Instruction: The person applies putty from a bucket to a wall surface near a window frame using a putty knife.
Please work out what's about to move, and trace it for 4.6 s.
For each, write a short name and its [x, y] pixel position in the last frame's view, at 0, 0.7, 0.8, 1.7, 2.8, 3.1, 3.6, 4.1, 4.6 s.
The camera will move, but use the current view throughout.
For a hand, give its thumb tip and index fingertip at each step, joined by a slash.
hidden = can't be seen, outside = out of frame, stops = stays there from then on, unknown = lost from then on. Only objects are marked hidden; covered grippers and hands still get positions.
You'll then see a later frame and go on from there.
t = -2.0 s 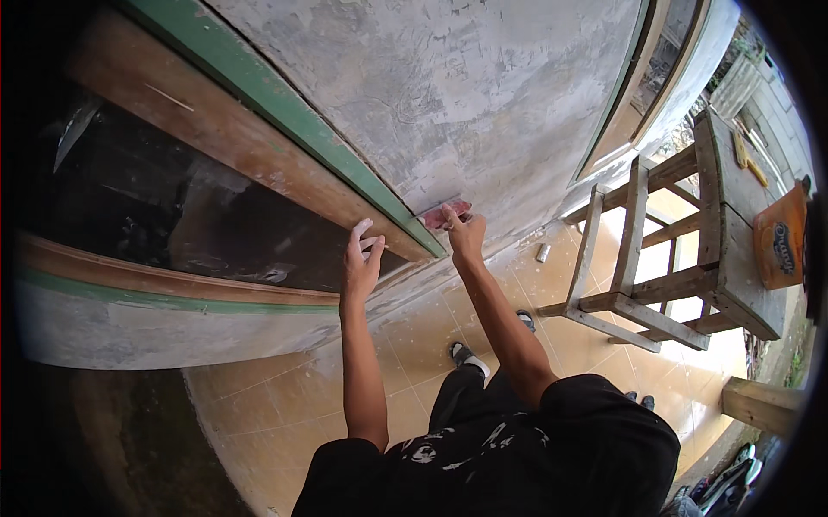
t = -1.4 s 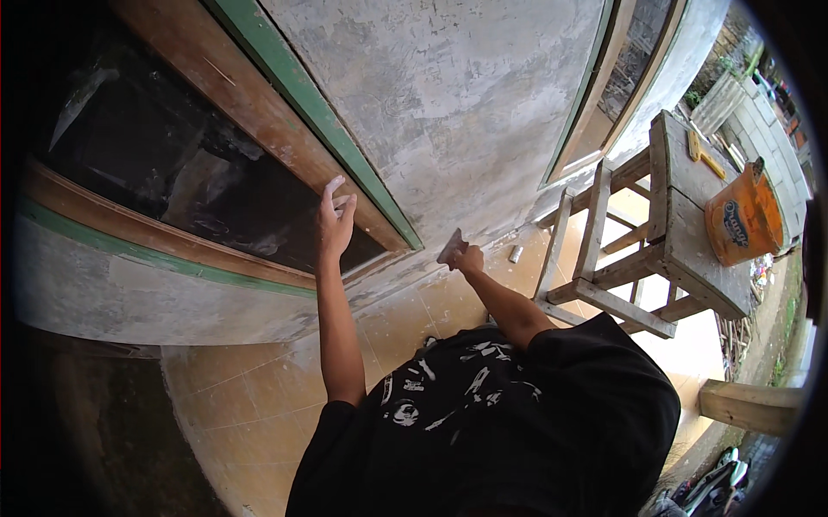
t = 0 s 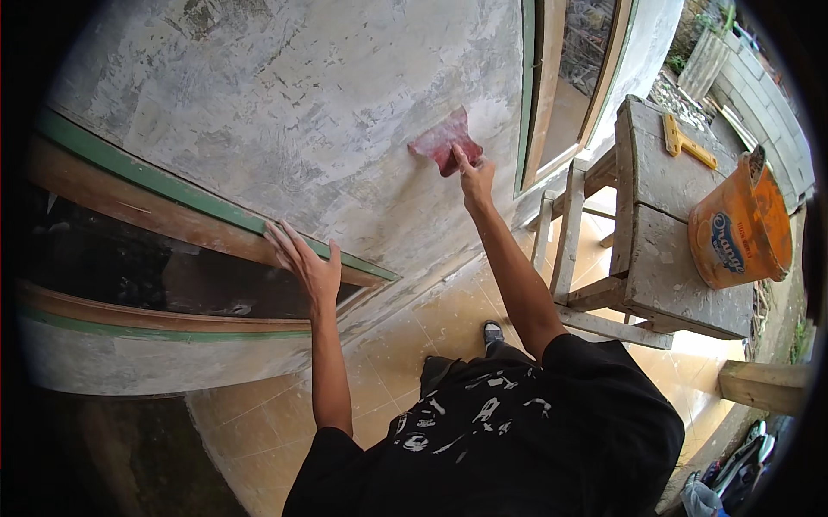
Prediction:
red plastic putty knife: [445, 141] [460, 110] [460, 130] [468, 155] [495, 80] [499, 71] [480, 69] [504, 63] [491, 123]
right hand: [457, 150]/[456, 160] [472, 119]/[469, 126] [471, 139]/[469, 148] [479, 157]/[478, 165] [506, 85]/[509, 98] [504, 63]/[507, 72] [496, 75]/[497, 83] [496, 53]/[496, 61] [492, 128]/[492, 134]

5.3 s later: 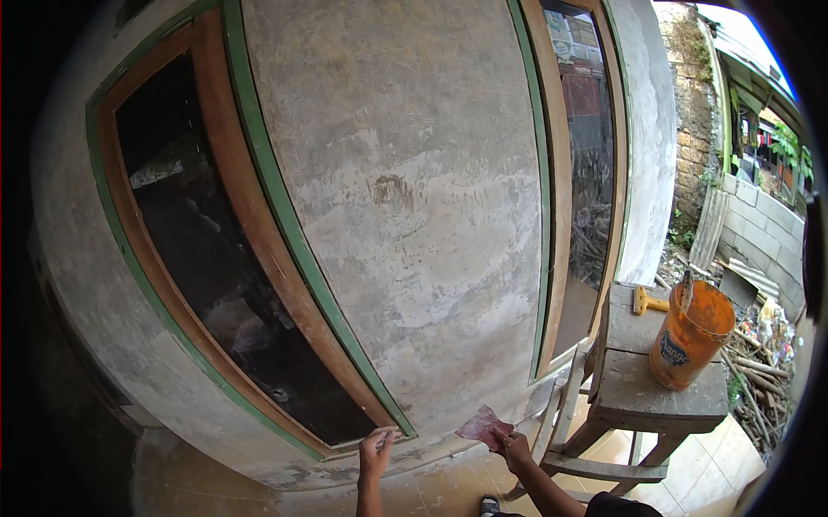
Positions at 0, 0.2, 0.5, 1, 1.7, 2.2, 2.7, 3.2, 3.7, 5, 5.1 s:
red plastic putty knife: [484, 427] [471, 456] [464, 495] [495, 489] [731, 382] [742, 289] [709, 289] [695, 290] [699, 297] [693, 290] [696, 283]
left hand: [392, 434]/[395, 432] [393, 470]/[399, 466] [414, 516]/[417, 510] outside [622, 427]/[624, 413] [682, 376]/[637, 320] [691, 374]/[656, 315] [695, 374]/[655, 313] [690, 375]/[654, 314] [685, 375]/[654, 322] [683, 375]/[654, 322]
right hand: [494, 430]/[490, 432] [485, 456]/[480, 458] [482, 494]/[472, 494] [516, 488]/[504, 487] [747, 382]/[740, 399] [753, 301]/[748, 295] [722, 291]/[718, 278] [707, 287]/[701, 286] [709, 295]/[708, 284] [708, 282]/[699, 291] [711, 277]/[702, 287]

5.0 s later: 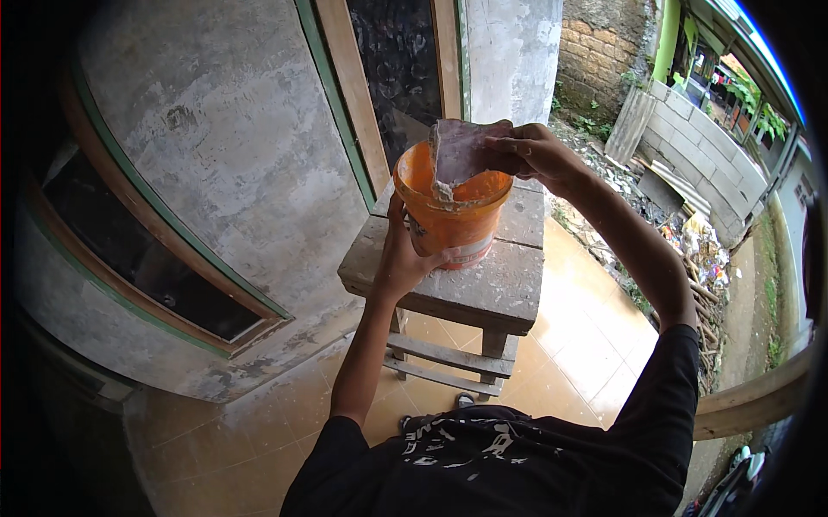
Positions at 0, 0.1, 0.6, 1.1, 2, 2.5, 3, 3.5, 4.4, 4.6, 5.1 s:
red plastic putty knife: [467, 150] [472, 143] [471, 155] [476, 164] [469, 140] [297, 213] [236, 189] [186, 99] [112, 62] [113, 64] [108, 100]
left hand: [461, 253]/[405, 187] [459, 253]/[405, 187] [456, 253]/[404, 188] [456, 249]/[404, 187] [308, 301]/[298, 289] [198, 352]/[189, 344] [188, 334]/[180, 326] [148, 250]/[142, 237] [144, 151]/[129, 130] [147, 151]/[131, 130] unknown
right hand: [490, 142]/[484, 153] [496, 136]/[490, 148] [487, 150]/[482, 150] [504, 158]/[491, 163] [507, 166]/[494, 151] [319, 225]/[316, 225] [249, 199]/[242, 198] [197, 103]/[197, 106] [117, 68]/[123, 61] [120, 69]/[120, 62] [124, 81]/[110, 91]

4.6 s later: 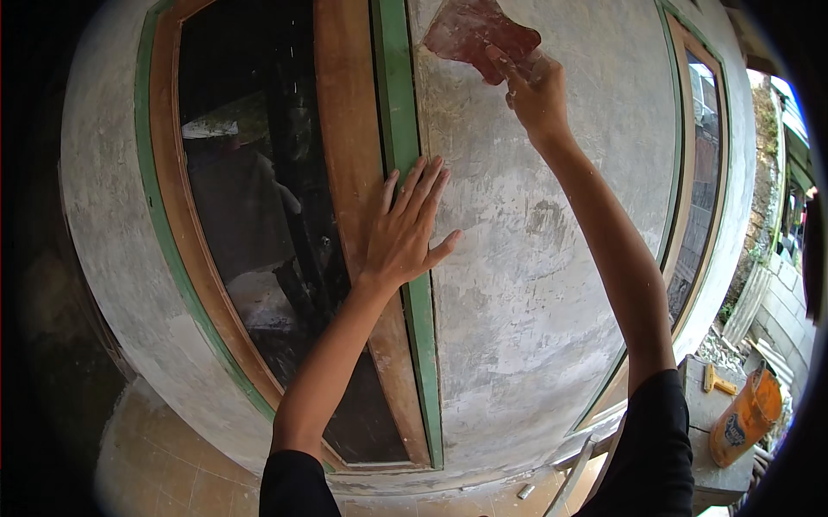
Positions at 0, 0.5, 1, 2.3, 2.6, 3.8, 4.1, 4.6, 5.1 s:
red plastic putty knife: [479, 36] [437, 83] [482, 85] [567, 77] [567, 79] [614, 64] [621, 81] [633, 92] [604, 74]
right hand: [491, 58]/[488, 47] [489, 84]/[465, 73] [531, 88]/[511, 72] [606, 97]/[594, 84] [601, 102]/[587, 80] [640, 92]/[631, 68] [645, 110]/[636, 85] [651, 119]/[644, 97] [636, 96]/[620, 74]

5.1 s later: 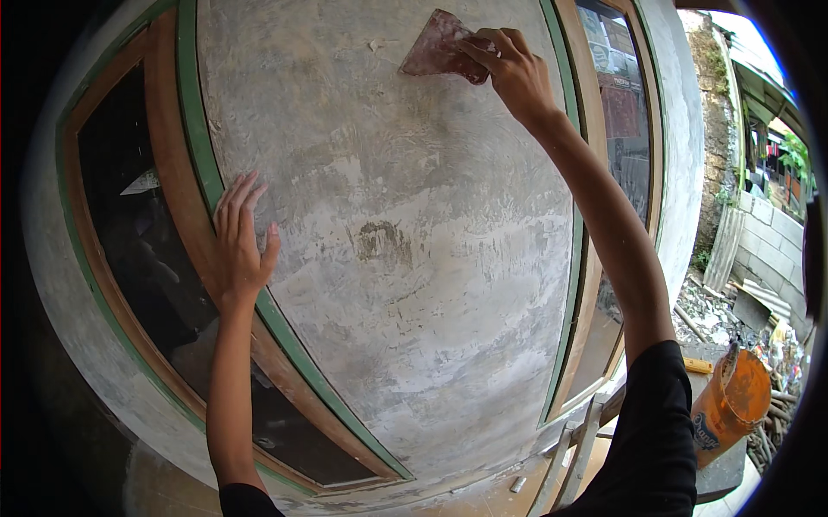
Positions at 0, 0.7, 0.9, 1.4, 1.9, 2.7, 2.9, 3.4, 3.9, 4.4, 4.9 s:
red plastic putty knife: [442, 49] [498, 33] [463, 52] [474, 20] [478, 33] [475, 113] [481, 122] [572, 107] [481, 156] [416, 157] [329, 153]
left hand: [270, 221]/[259, 183] [272, 219]/[264, 181] [269, 223]/[260, 185] [273, 221]/[265, 185] [272, 220]/[263, 184] [271, 221]/[262, 183] [271, 225]/[261, 185] [281, 249]/[271, 210] [285, 260]/[268, 218] [275, 270]/[258, 224] [278, 275]/[262, 225]
right hand: [493, 61]/[460, 42] [533, 64]/[522, 49] [497, 70]/[492, 65] [485, 16]/[486, 5] [513, 36]/[505, 19] [507, 140]/[482, 122] [517, 150]/[490, 131] [588, 130]/[577, 112] [501, 172]/[506, 181] [442, 159]/[435, 167] [257, 84]/[235, 87]

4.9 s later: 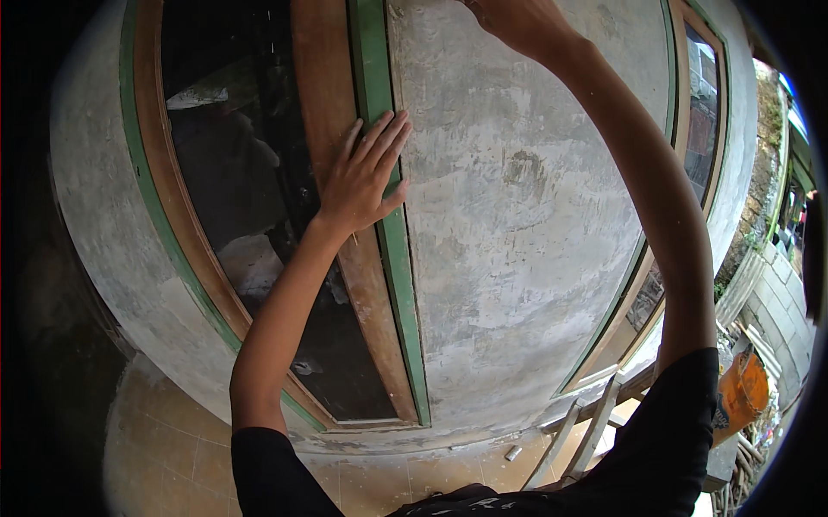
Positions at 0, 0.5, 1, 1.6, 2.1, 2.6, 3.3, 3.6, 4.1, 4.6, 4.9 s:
red plastic putty knife: [513, 81] [432, 52] outside [427, 36] outside [445, 52] [405, 6] [437, 75] [421, 48] [404, 20] outside
left hand: [405, 180]/[409, 125] [414, 185]/[410, 125] [415, 187]/[409, 129] [421, 186]/[412, 126] [423, 188]/[413, 128] [390, 174]/[398, 153] stops
right hand: outside [480, 42]/[450, 41] outside [466, 43]/[446, 36] outside [477, 37]/[461, 29] [468, 3]/[440, 1] [473, 59]/[458, 54] outside outside/[426, 0] outside

